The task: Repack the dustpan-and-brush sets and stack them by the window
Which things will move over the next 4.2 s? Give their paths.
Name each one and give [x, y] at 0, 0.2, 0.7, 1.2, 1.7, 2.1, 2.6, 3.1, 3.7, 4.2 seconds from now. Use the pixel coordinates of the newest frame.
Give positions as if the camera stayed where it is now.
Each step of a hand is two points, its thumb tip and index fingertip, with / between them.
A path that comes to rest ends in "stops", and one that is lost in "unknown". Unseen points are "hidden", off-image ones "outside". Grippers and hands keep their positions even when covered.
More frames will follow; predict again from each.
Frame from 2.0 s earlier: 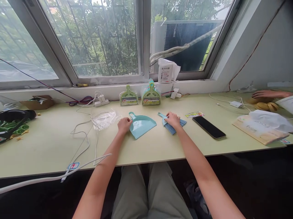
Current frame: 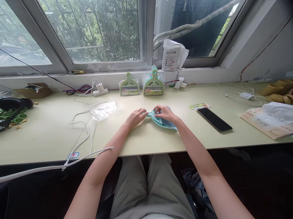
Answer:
teal dustpan: [163, 122] [163, 122] [163, 121] [162, 120] [161, 117] [161, 117] [158, 121] [155, 118] [140, 109] [140, 109]
teal hand brush with blue bristles: [163, 121] [163, 122] [163, 120] [162, 119] [161, 117] [161, 117] [158, 121] [155, 118] [140, 109] [140, 109]
colorful printed label card: [200, 106] [200, 106] [200, 106] [200, 106] [200, 106] [200, 106] [200, 106] [200, 106] [200, 106] [171, 103]
left hand: [144, 117]/[148, 115] [145, 118]/[147, 115] [143, 117]/[147, 116] [143, 117]/[147, 116] [145, 117]/[148, 117] [144, 117]/[148, 117] [140, 111]/[144, 106] [150, 118]/[152, 114] [134, 110]/[134, 108] [134, 110]/[133, 108]
right hand: [155, 116]/[153, 112] [156, 117]/[154, 113] [155, 117]/[153, 113] [155, 117]/[154, 113] [155, 117]/[154, 114] [156, 117]/[154, 114] [153, 115]/[153, 112] [152, 110]/[153, 109] [178, 106]/[181, 102] [165, 108]/[163, 108]

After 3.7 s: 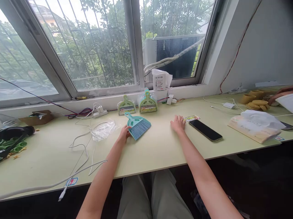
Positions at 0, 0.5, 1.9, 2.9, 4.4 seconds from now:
teal dustpan: [138, 127] [138, 126] [139, 127] [143, 128] [142, 122]
teal hand brush with blue bristles: [138, 127] [139, 126] [139, 127] [142, 127] [142, 121]
colorful printed label card: [191, 118] [164, 118] [157, 122] [145, 133] [146, 126]
left hand: [132, 127]/[132, 126] [132, 128]/[132, 126] [133, 128]/[133, 126] [137, 127]/[138, 123] [139, 128]/[136, 122]
right hand: [172, 120]/[175, 116] [161, 123]/[160, 123] [165, 122]/[163, 117] [150, 129]/[149, 124] [148, 125]/[148, 123]

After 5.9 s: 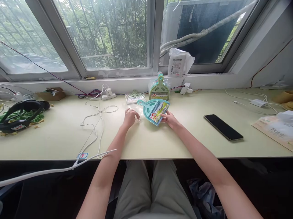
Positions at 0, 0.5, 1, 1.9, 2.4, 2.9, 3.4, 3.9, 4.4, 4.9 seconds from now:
clear plastic bag: [132, 112] [133, 113] [136, 114] [132, 109] [140, 101] [144, 99] [147, 100] [153, 97] [146, 105] [145, 103]
left hand: [132, 118]/[139, 119] [139, 115]/[140, 110] [136, 115]/[139, 114] [131, 112]/[133, 109] [142, 111]/[141, 106] [141, 108]/[143, 105] [148, 113]/[151, 112] [144, 109]/[137, 103] [149, 114]/[149, 112] [149, 115]/[153, 108]
right hand: [160, 114]/[160, 111] [163, 114]/[164, 111] [163, 115]/[163, 111] [162, 115]/[162, 112] [158, 114]/[159, 111] [158, 113]/[158, 111] [156, 113]/[157, 112] [158, 111]/[158, 111] [153, 116]/[153, 114] [154, 115]/[155, 113]

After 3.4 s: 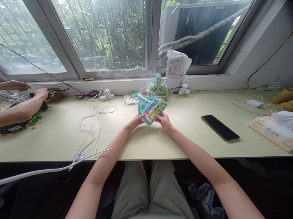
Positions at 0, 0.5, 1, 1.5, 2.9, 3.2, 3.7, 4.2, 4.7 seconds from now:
teal dustpan: [152, 109] [153, 107] [148, 111] [149, 110] [151, 108] [152, 108] [150, 109] [145, 114] [143, 116]
teal hand brush with blue bristles: [151, 108] [153, 106] [147, 110] [148, 108] [151, 106] [151, 106] [149, 108] [144, 113] [143, 115]
colorful printed label card: [155, 112] [157, 110] [152, 115] [153, 114] [156, 112] [156, 112] [156, 112] [151, 116] [150, 117]
clear plastic bag: [145, 101] [150, 98] [143, 105] [143, 103] [146, 100] [147, 101] [144, 105] [142, 111] [141, 114]
left hand: [146, 114]/[149, 112] [142, 109]/[135, 103] [147, 114]/[147, 112] [146, 116]/[151, 108] [146, 117]/[153, 108] [147, 117]/[153, 110] [149, 118]/[154, 112] [149, 117]/[151, 108] [148, 117]/[151, 109]
right hand: [154, 114]/[155, 113] [156, 112]/[156, 111] [151, 117]/[151, 114] [152, 116]/[152, 114] [155, 113]/[155, 112] [156, 113]/[156, 112] [154, 114]/[154, 113] [150, 119]/[150, 116] [149, 120]/[149, 118]

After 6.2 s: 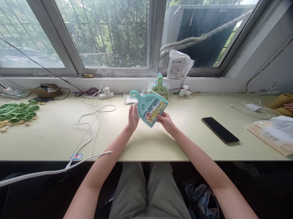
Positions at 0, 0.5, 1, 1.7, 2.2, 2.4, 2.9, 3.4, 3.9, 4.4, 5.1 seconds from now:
teal dustpan: [152, 108] [153, 108] [155, 105] [154, 106] [153, 105] [147, 105] [149, 110] [153, 113] [158, 109] [153, 106] [163, 98]
teal hand brush with blue bristles: [151, 106] [152, 107] [154, 104] [154, 105] [151, 104] [146, 104] [148, 109] [152, 112] [157, 108] [153, 105] [163, 98]
colorful printed label card: [156, 112] [157, 112] [158, 110] [158, 111] [155, 111] [149, 110] [148, 115] [152, 119] [157, 115] [152, 112] [162, 106]
clear plastic bag: [150, 104] [153, 105] [156, 105] [155, 106] [153, 106] [148, 107] [149, 111] [153, 113] [158, 109] [153, 106] [163, 98]
left hand: [133, 105]/[142, 101] [140, 106]/[149, 105] [151, 112]/[152, 108] [152, 114]/[150, 111] [149, 114]/[147, 110] [143, 113]/[142, 109] [141, 116]/[144, 115] [146, 118]/[148, 117] [151, 121]/[142, 105] [143, 115]/[142, 112] [153, 106]/[153, 103]
right hand: [157, 114]/[156, 112] [157, 114]/[156, 112] [158, 112]/[158, 110] [158, 112]/[157, 109] [158, 112]/[156, 111] [164, 112]/[161, 109] [161, 112]/[159, 113] [161, 113]/[161, 109] [164, 113]/[167, 106] [161, 114]/[163, 106] [173, 110]/[173, 102]

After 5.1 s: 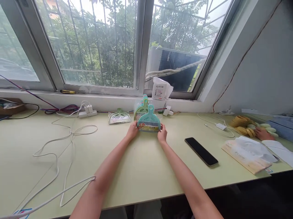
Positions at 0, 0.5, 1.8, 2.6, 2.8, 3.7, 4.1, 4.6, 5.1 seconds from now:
teal dustpan: [149, 122] [142, 112] [146, 114] stops
teal hand brush with blue bristles: [149, 121] [143, 112] [145, 113] stops
colorful printed label card: [149, 127] [145, 119] [144, 119] [144, 119] [144, 119] hidden hidden hidden hidden
clear plastic bag: [149, 122] [142, 112] [146, 114] stops
bagged green dustpan-and-brush set: [120, 117] [120, 117] [120, 118] [116, 135] [126, 137] [136, 128] [137, 130] [138, 134] [135, 136]
left hand: [139, 128]/[139, 125] [136, 120]/[136, 119] [128, 119]/[126, 118] [106, 136]/[103, 133] [115, 138]/[113, 136] [129, 136]/[125, 127] [130, 138]/[127, 128] [126, 133]/[127, 131] [120, 132]/[121, 131]
right hand: [159, 131]/[159, 124] [155, 121]/[154, 116] [153, 119]/[154, 120] [157, 123]/[159, 120] [143, 130]/[144, 127] [146, 131]/[145, 132] [145, 133]/[147, 130] [144, 133]/[147, 130] [143, 134]/[145, 130]

